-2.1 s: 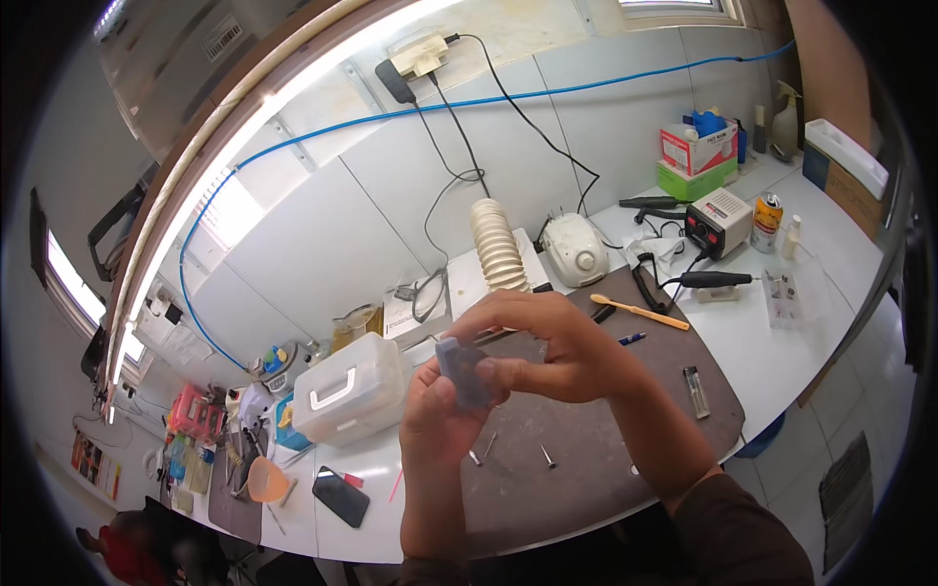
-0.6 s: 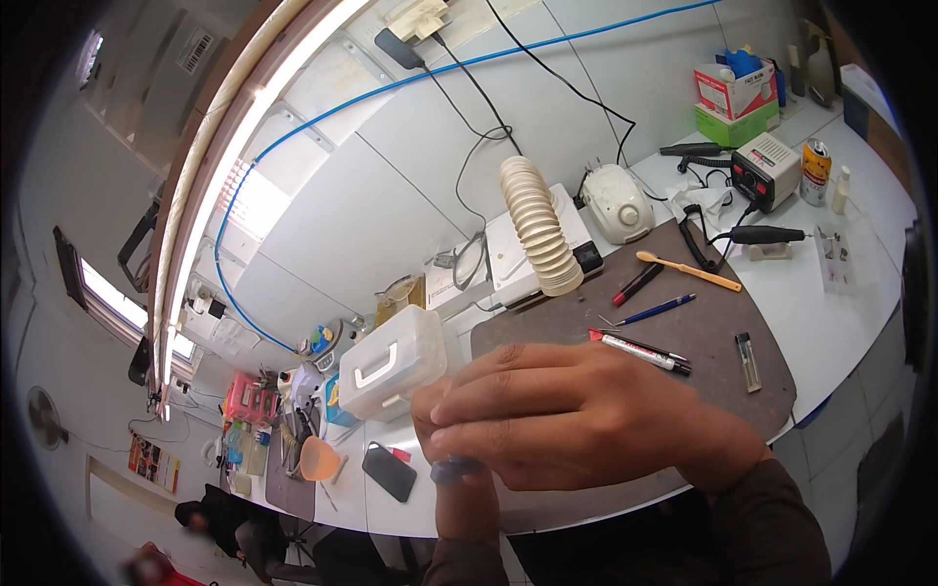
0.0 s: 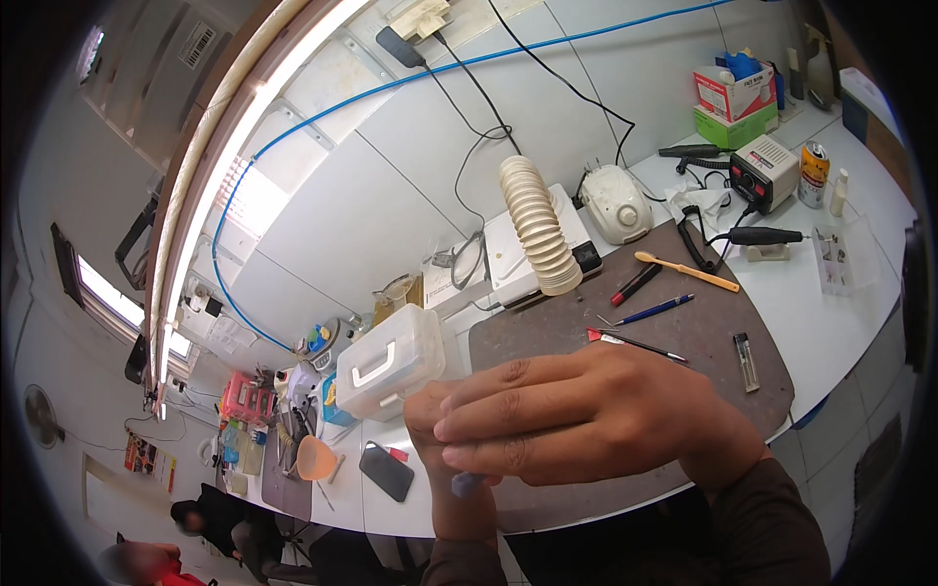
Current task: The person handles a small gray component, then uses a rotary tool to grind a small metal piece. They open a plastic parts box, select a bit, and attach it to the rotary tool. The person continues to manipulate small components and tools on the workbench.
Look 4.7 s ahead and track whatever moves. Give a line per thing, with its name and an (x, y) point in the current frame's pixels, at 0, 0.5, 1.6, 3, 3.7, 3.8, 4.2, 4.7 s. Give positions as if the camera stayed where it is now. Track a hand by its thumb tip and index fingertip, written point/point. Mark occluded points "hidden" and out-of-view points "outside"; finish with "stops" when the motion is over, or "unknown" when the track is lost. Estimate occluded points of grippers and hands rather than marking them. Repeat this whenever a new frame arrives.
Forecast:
small gray-blue dental model: (466, 481) (465, 475) (476, 437) (486, 383) (490, 370) (490, 367) (474, 380) (464, 381)
left hand: (493, 424)/(488, 438) (474, 412)/(473, 413) (493, 441)/(471, 379) (484, 401)/(457, 378) (497, 392)/(475, 384) (498, 390)/(476, 381) (493, 394)/(461, 389) (494, 394)/(460, 389)
right hand: (520, 470)/(472, 457) (521, 457)/(462, 443) (506, 428)/(462, 409) (494, 393)/(466, 361) (494, 382)/(476, 352) (495, 379)/(474, 347) (493, 407)/(452, 359) (488, 406)/(475, 383)

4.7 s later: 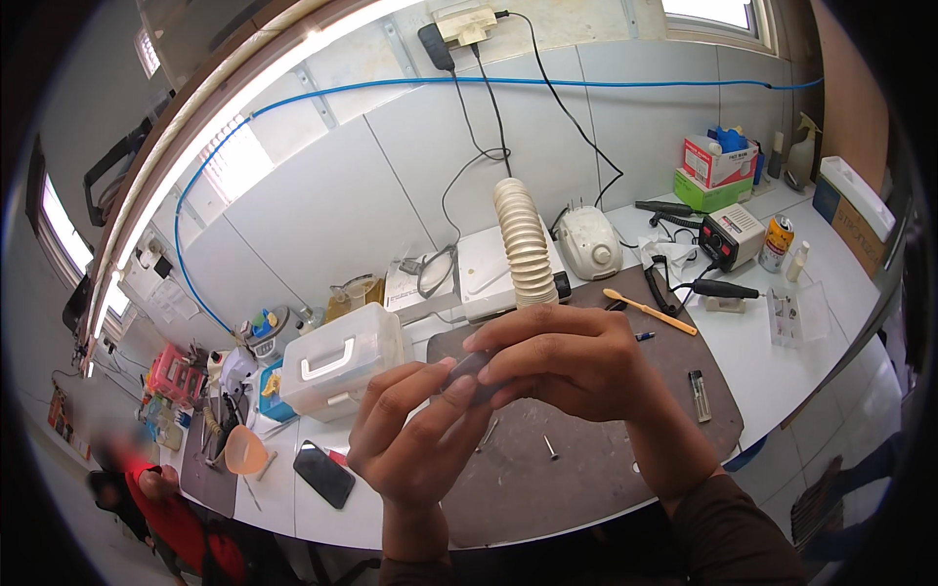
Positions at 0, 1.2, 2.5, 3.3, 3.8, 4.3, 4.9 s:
small gray-blue dental model: (469, 375) (420, 389) (415, 431) (466, 373) (479, 380) stops
left hand: (489, 394)/(468, 382) (372, 412)/(404, 372) (434, 424)/(451, 409) (492, 388)/(458, 377) (497, 395)/(472, 378) unknown
right hand: (493, 403)/(488, 376) (478, 445)/(456, 366) (448, 457)/(444, 395) (495, 422)/(476, 363) (499, 405)/(501, 373) (495, 406)/(486, 362) (493, 412)/(478, 357)

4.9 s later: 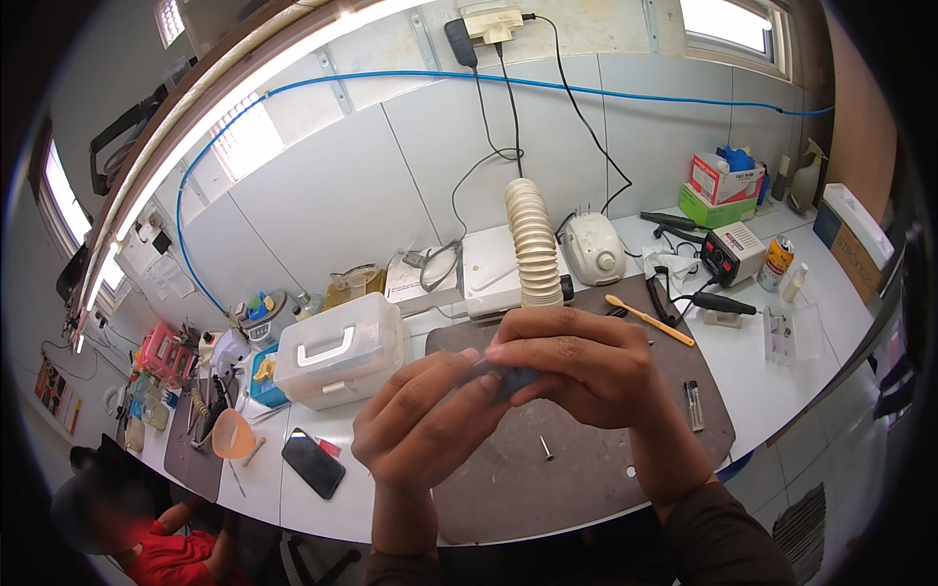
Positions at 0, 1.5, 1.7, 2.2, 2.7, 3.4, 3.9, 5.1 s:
small gray-blue dental model: (498, 377) (406, 389) (394, 401) (363, 410) (360, 371) (384, 410) (406, 448) (489, 372)
left hand: (506, 392)/(491, 375) (366, 418)/(420, 366) (368, 423)/(403, 382) (351, 450)/(344, 404) (389, 436)/(372, 399) (422, 414)/(398, 391) (431, 417)/(395, 401) (503, 395)/(489, 376)
right hand: (504, 407)/(494, 350) (473, 455)/(467, 383) (474, 455)/(463, 405) (474, 465)/(447, 418) (464, 451)/(435, 393) (458, 447)/(445, 359) (458, 449)/(437, 407) (504, 400)/(520, 374)

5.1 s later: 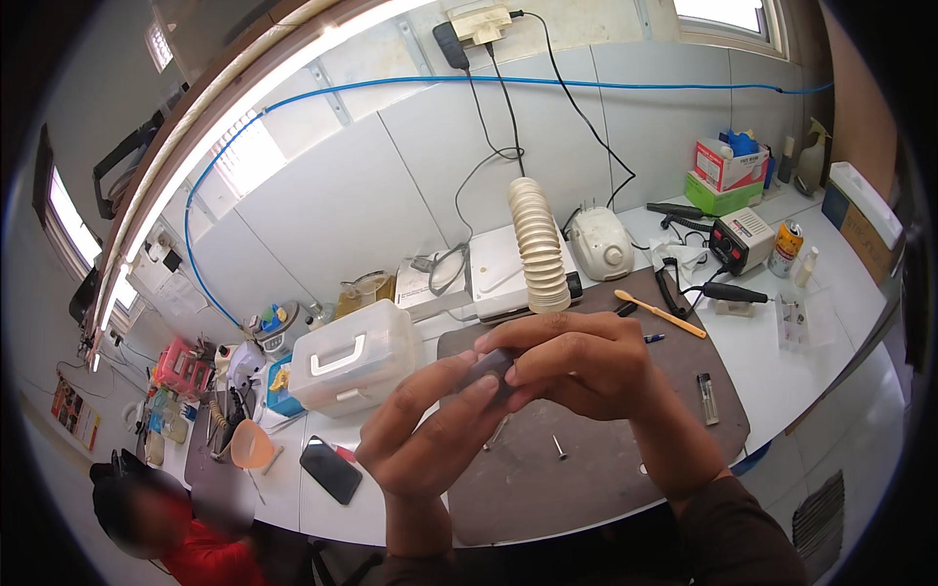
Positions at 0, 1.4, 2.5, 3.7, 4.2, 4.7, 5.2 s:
small gray-blue dental model: (490, 377) (469, 362) (477, 437) (561, 477) (551, 464) (562, 473) (561, 475)
left hand: (506, 399)/(489, 381) (439, 379)/(459, 341) (463, 429)/(452, 379) (551, 489)/(569, 466) (551, 479)/(554, 452) (555, 486)/(564, 465) (552, 488)/(561, 468)
right hand: (505, 404)/(520, 378) (483, 444)/(485, 346) (486, 456)/(471, 377) (567, 449)/(551, 460) (558, 437)/(556, 464) (564, 447)/(554, 470) (564, 449)/(553, 471)

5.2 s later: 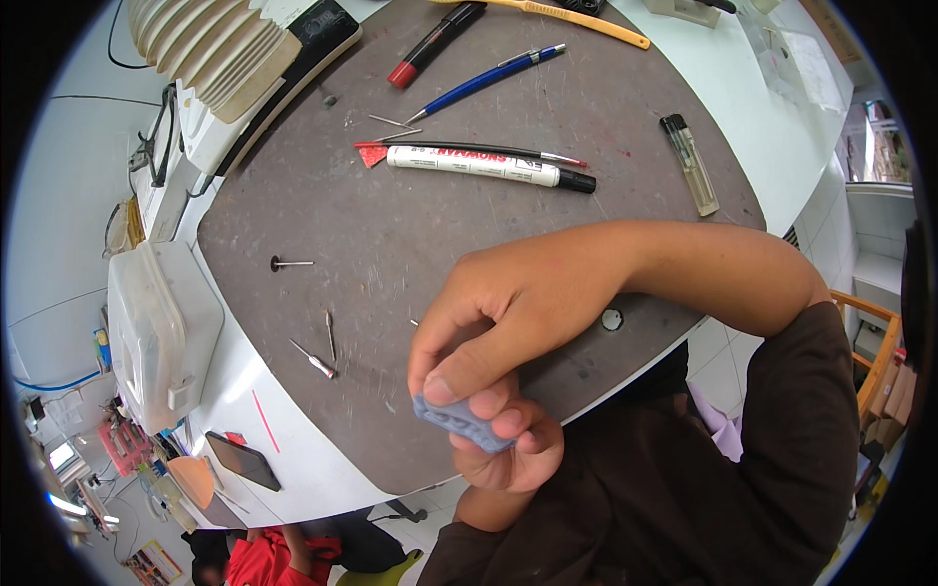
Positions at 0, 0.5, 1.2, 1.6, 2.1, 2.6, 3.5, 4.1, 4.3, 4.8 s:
small gray-blue dental model: (462, 423) (480, 423) (475, 420) (459, 413) (474, 404) (454, 398) (332, 388) (413, 346) (416, 340) (431, 340)
left hand: (459, 446)/(457, 402) (473, 446)/(471, 396) (469, 444)/(471, 389) (456, 437)/(454, 385) (455, 428)/(466, 361) (452, 428)/(437, 371) (354, 398)/(333, 383) (432, 384)/(404, 375) (433, 380)/(407, 372) (446, 369)/(423, 360)
right hand: (438, 401)/(446, 403) (455, 406)/(447, 408) (458, 397)/(475, 406) (441, 385)/(463, 394) (453, 386)/(434, 391) (471, 367)/(451, 354) (459, 119)/(481, 125) (458, 306)/(406, 316) (460, 308)/(407, 303) (465, 336)/(419, 327)

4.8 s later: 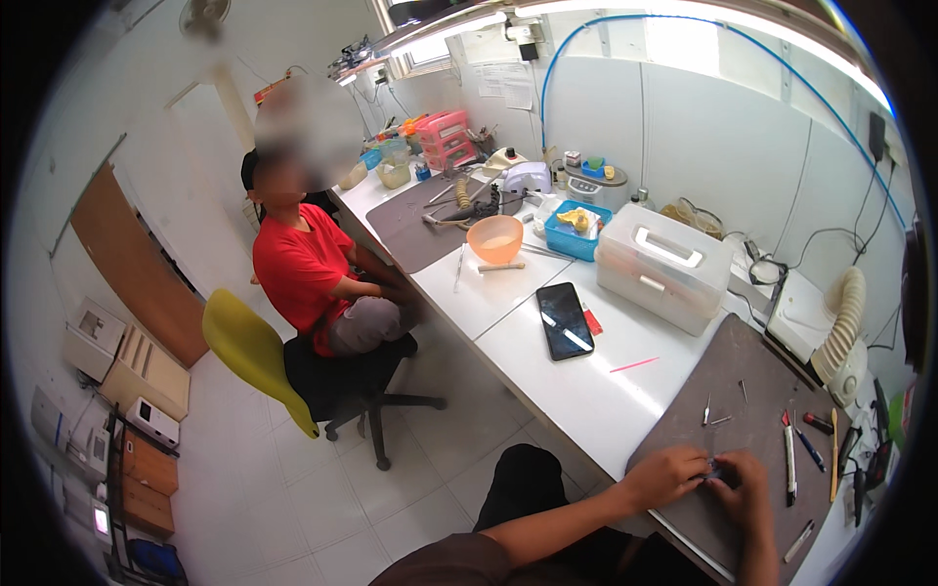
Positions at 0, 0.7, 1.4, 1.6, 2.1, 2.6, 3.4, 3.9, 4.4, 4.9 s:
small gray-blue dental model: (714, 470) (714, 475) (711, 480) (707, 480) (698, 470) (696, 476) (694, 470) (695, 468) (697, 473) (699, 476)
left hand: (697, 483)/(704, 470) (695, 487)/(707, 473) (693, 489)/(708, 468) (692, 489)/(706, 466) (689, 476)/(699, 455) (679, 482)/(696, 460) (678, 477)/(693, 455) (680, 480)/(694, 450) (676, 482)/(696, 451) (683, 487)/(699, 455)

